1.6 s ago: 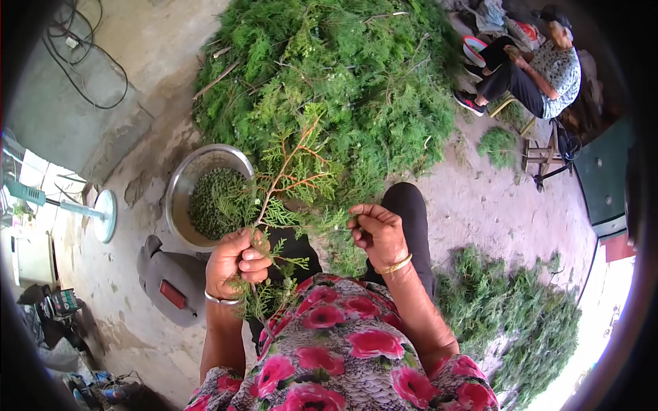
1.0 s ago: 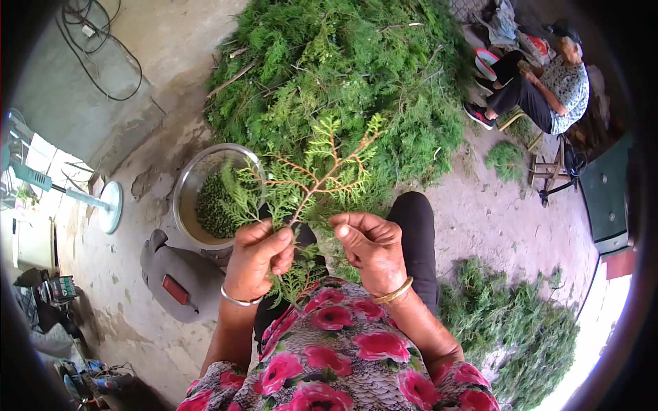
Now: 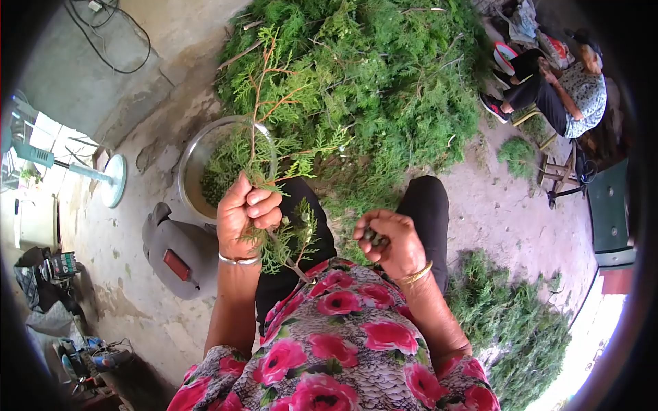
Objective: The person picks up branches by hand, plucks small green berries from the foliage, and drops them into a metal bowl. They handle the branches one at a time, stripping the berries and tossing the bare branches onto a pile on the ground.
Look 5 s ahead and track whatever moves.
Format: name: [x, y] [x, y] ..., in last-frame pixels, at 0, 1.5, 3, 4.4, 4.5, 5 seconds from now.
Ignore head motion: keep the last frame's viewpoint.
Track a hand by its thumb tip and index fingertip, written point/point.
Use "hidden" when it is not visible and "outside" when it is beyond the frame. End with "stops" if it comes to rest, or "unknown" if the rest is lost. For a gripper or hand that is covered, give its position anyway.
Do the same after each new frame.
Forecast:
cypress branch with orange-brown stem: [257, 149] [348, 211] [293, 186] hidden hidden hidden
left hand: [239, 174]/[251, 183] [336, 258]/[338, 244] [231, 244]/[247, 241] [369, 198]/[366, 186] [372, 193]/[367, 181] [368, 187]/[368, 185]
right hand: [374, 220]/[363, 223] [334, 236]/[334, 236] [271, 215]/[277, 213] [437, 109]/[433, 115] [444, 111]/[438, 117] [449, 117]/[442, 124]

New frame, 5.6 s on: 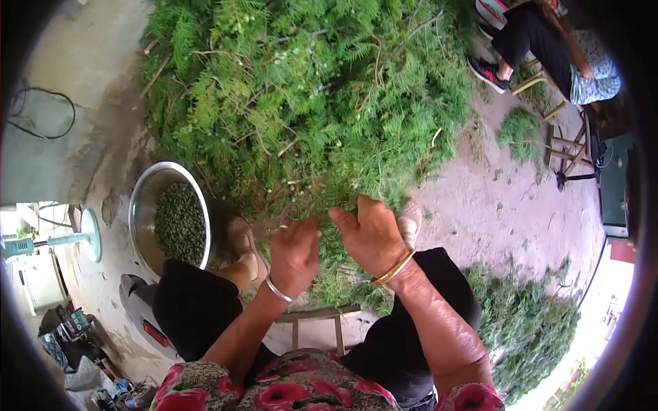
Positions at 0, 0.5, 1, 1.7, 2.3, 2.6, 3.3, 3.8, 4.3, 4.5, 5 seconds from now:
thin green cypress sprig: [325, 216] [319, 212] [279, 201] hidden hidden hidden hidden hidden hidden hidden hidden
small green cypress sprig: hidden hidden hidden hidden hidden hidden [384, 220] [359, 225] [365, 224] hidden hidden
left hand: [314, 235]/[318, 220] [316, 261]/[317, 250] [299, 215]/[301, 213] [162, 208]/[163, 202] [303, 220]/[306, 212] [375, 244]/[374, 244] [375, 218]/[375, 214] [355, 214]/[354, 220] [180, 209]/[179, 207] [176, 222]/[173, 218] [318, 224]/[317, 223]
right hand: [334, 213]/[354, 217] [355, 179]/[349, 195] [317, 200]/[317, 223] [340, 204]/[356, 213] [423, 173]/[410, 175] [485, 180]/[462, 173] [439, 200]/[439, 183] [368, 231]/[374, 235] [370, 254]/[380, 257] [377, 222]/[386, 223] [386, 217]/[394, 206]

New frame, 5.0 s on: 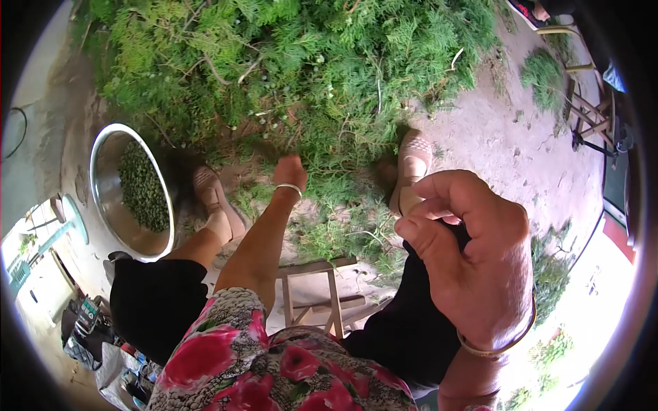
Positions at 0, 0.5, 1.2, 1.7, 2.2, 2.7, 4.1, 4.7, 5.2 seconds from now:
clump of loose cypress clippings: [344, 231] [344, 231] [344, 231] [344, 231] [375, 235] [378, 236] [394, 270] hidden hidden
left hand: [299, 164]/[298, 163] [297, 170]/[291, 165] [262, 218]/[266, 205] [226, 196]/[217, 193] [364, 223]/[359, 204] [391, 260]/[387, 235] [376, 232]/[377, 216] [364, 241]/[350, 218] [362, 197]/[354, 174]
right hand: [415, 222]/[430, 197] [414, 224]/[439, 193] [334, 260]/[355, 229] [389, 230]/[403, 185] [441, 223]/[467, 167] [445, 234]/[479, 182] [451, 259]/[490, 199] [354, 299]/[370, 259] [371, 296]/[384, 265]

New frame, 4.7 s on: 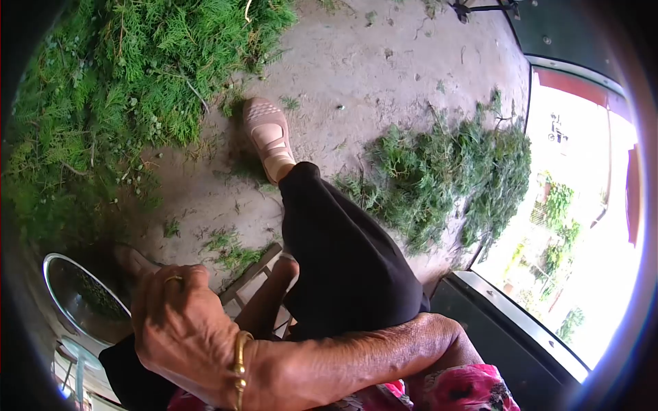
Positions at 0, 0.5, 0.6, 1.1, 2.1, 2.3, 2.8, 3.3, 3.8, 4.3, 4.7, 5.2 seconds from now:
leafy cypress branch with green berries: hidden hidden hidden [154, 136] [152, 183] [122, 225] [70, 350] [40, 325] [61, 324] [60, 322] [61, 325] [59, 333]
left hand: [278, 225]/[252, 212] [233, 194]/[216, 177] [202, 163]/[185, 143] [168, 169]/[159, 153] [140, 172]/[141, 166] [111, 221]/[122, 215] unknown
right hand: [172, 323]/[161, 285] [171, 318]/[160, 289] [172, 317]/[160, 287] [175, 318]/[170, 281] [168, 293]/[150, 268] [128, 253]/[107, 223] [66, 331]/[71, 327] [24, 286]/[41, 305] [32, 289]/[47, 296] [38, 287]/[49, 284] [39, 275]/[47, 268] [31, 275]/[37, 272]

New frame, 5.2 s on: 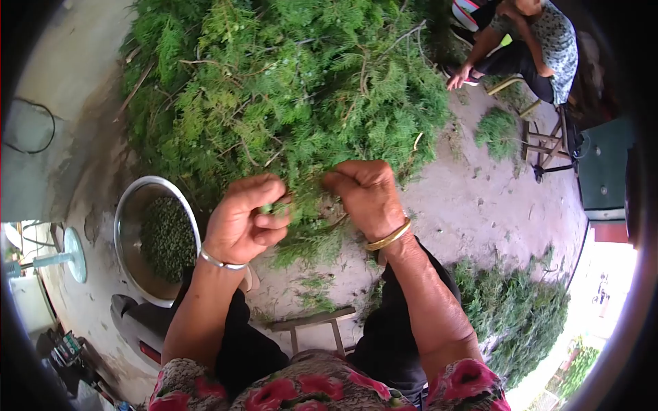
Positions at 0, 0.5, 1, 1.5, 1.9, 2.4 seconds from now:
leafy cypress branch with green berries: [311, 216] [327, 202] [312, 211] [326, 184] [317, 177] [290, 181]
left hand: [268, 179]/[270, 191] [245, 164]/[266, 176] [286, 186]/[288, 192] [208, 161]/[222, 162] [290, 184]/[284, 183] [271, 179]/[270, 182]
right hand: [329, 179]/[329, 183] [363, 148]/[362, 164] [333, 173]/[336, 186] [388, 135]/[383, 143] [374, 142]/[367, 150] [307, 197]/[316, 181]

